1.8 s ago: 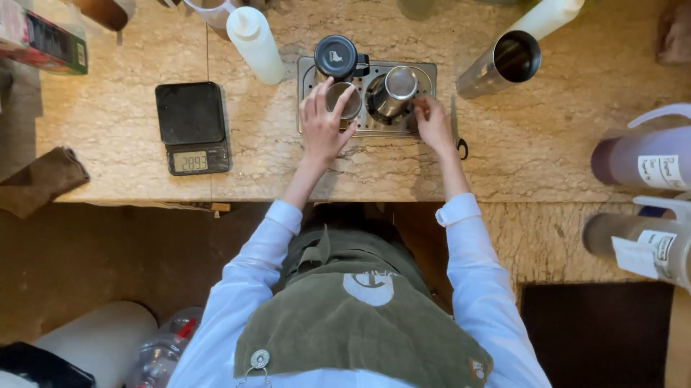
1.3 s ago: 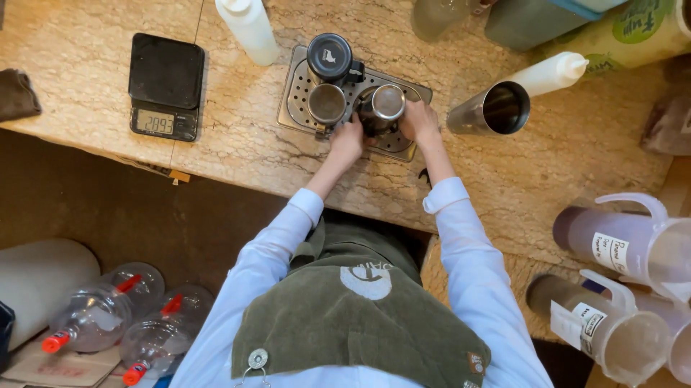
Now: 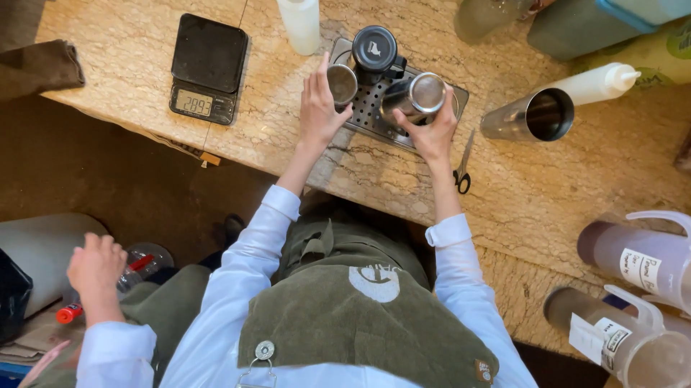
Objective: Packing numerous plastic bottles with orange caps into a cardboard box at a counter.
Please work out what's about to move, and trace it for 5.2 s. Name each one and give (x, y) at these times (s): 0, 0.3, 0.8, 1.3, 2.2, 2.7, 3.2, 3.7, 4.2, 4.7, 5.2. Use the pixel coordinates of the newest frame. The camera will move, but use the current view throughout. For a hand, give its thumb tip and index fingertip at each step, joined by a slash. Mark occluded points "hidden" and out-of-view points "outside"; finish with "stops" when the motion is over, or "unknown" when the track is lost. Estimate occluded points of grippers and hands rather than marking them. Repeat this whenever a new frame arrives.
short steel shaker cup: (413, 99) (374, 103) (381, 106) stops
tall steel shaker cup: (528, 116) (528, 116) (528, 116) (506, 104) (426, 105) (429, 108) (434, 114) (430, 102) (430, 104) (419, 111) (419, 111)
left hand: (351, 105)/(326, 55) (324, 104)/(315, 49) (404, 99)/(413, 77) (404, 122)/(413, 93) (404, 93)/(409, 73) (456, 45)/(446, 52) (452, 60)/(446, 53) (435, 158)/(429, 158) (403, 150)/(389, 124) (406, 150)/(387, 120) (409, 155)/(383, 120)
right hand: (394, 110)/(432, 85) (357, 115)/(387, 86) (486, 139)/(542, 144) (481, 131)/(531, 102) (410, 91)/(429, 59) (462, 49)/(451, 69) (458, 61)/(451, 82) (421, 132)/(463, 77) (411, 122)/(447, 86) (441, 128)/(440, 124) (435, 114)/(437, 96)

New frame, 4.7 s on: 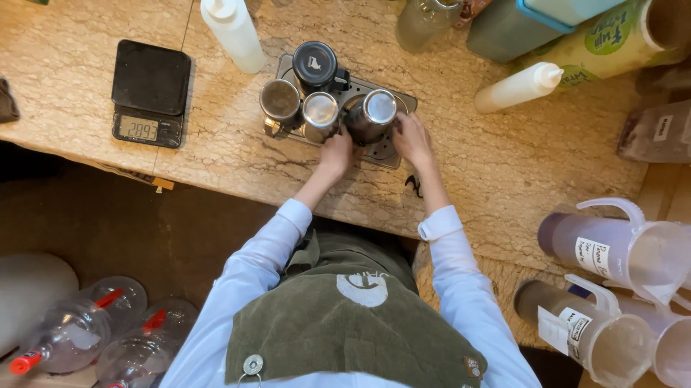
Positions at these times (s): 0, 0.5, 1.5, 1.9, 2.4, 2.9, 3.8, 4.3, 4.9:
tall steel shaker cup: (371, 116) (371, 116) (372, 114) (377, 112) (327, 102) (328, 110) (323, 120) stops
black-handled scissors: (415, 181) (415, 181) (415, 181) (415, 181) (415, 181) (415, 181) (429, 169) (456, 186) outside
left hand: (362, 155)/(341, 126) (365, 159)/(337, 127) (361, 161)/(350, 130) (318, 138)/(291, 111) (315, 146)/(278, 114) (325, 137)/(283, 96) (357, 204)/(352, 172) (452, 154)/(460, 131) (461, 159)/(471, 133)
right hand: (393, 130)/(392, 126) (387, 117)/(388, 100) (372, 152)/(385, 82) (357, 119)/(396, 86) (301, 119)/(347, 79) (304, 123)/(347, 88) (400, 180)/(432, 177) (443, 197)/(470, 194) outside

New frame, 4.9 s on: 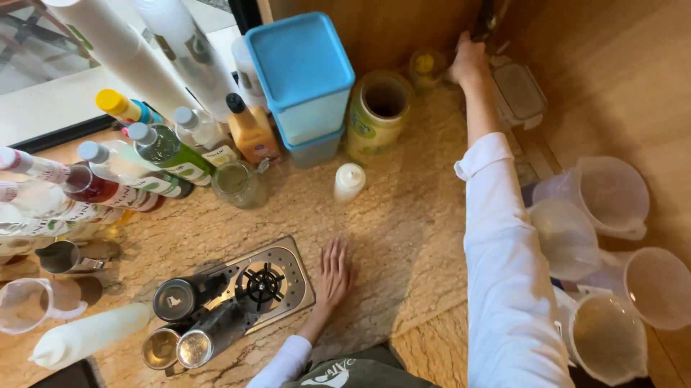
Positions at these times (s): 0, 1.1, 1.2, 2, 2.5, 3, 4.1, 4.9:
left hand: (357, 263)/(346, 242) (375, 283)/(366, 264) (392, 314)/(388, 295) outside outside outside outside unknown
right hand: (453, 69)/(460, 43) outside outside outside outside outside outside unknown

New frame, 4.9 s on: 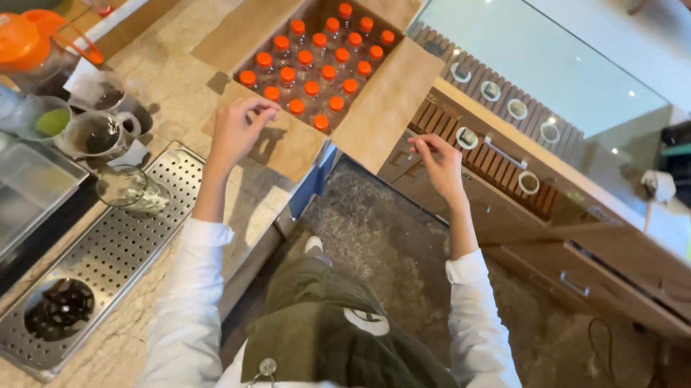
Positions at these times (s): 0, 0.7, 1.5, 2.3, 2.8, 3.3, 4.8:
plastic bottle with orange cap: (283, 50) outside outside outside outside outside outside
plastic bottle with orange cap: (298, 34) (302, 23) outside outside outside outside outside
left hand: (281, 110)/(282, 106) (269, 51)/(268, 43) outside outside outside outside outside
right hand: (421, 141)/(412, 140) (304, 34)/(289, 16) outside outside outside outside unknown

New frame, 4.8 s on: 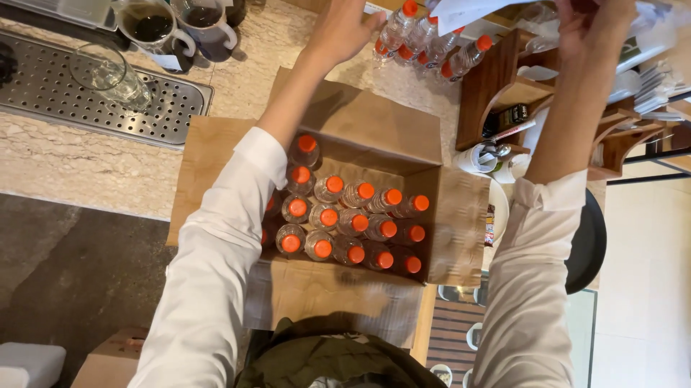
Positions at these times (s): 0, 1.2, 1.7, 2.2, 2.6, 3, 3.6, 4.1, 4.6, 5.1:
stack of white papers on a clipboard: hidden outside (468, 323) (433, 353) stops
curled printed paper booklet: hidden hidden hidden hidden (473, 11) (506, 121) (572, 342) (462, 337) stops

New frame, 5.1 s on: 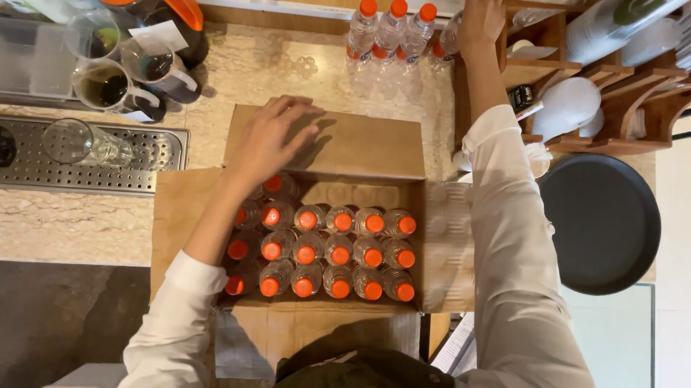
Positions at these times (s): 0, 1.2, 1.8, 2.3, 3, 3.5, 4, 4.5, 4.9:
plastic bottle with orange cap: (390, 30) (401, 36) (397, 49) hidden hidden hidden hidden hidden hidden
plastic bottle with orange cap: (340, 221) (340, 221) (340, 221) (340, 221) (343, 206) hidden hidden hidden hidden
plastic bottle with orange cap: (369, 223) (369, 223) (369, 223) (369, 223) (378, 212) (371, 174) (353, 32) (344, 28) (340, 22)
plastic bottle with orange cap: (399, 224) (399, 224) (399, 224) (399, 224) (399, 215) (434, 180) (377, 30) (362, 26) (360, 22)
left hand: (317, 128)/(321, 113) (340, 65)/(328, 35) (317, 55)/(310, 26) (315, 129)/(307, 130) (374, 220)/(379, 195) (386, 183)/(377, 149) (356, 42)/outside (343, 31)/(341, 9) (343, 37)/(321, 4)
right hand: (456, 27)/(463, 9) (424, 17)/(409, 1) (400, 15)/(387, 6) (415, 81)/(407, 94) (405, 230)/(410, 205) (459, 169)/(466, 148) (380, 22)/(387, 6) (367, 18)/outside (376, 19)/outside

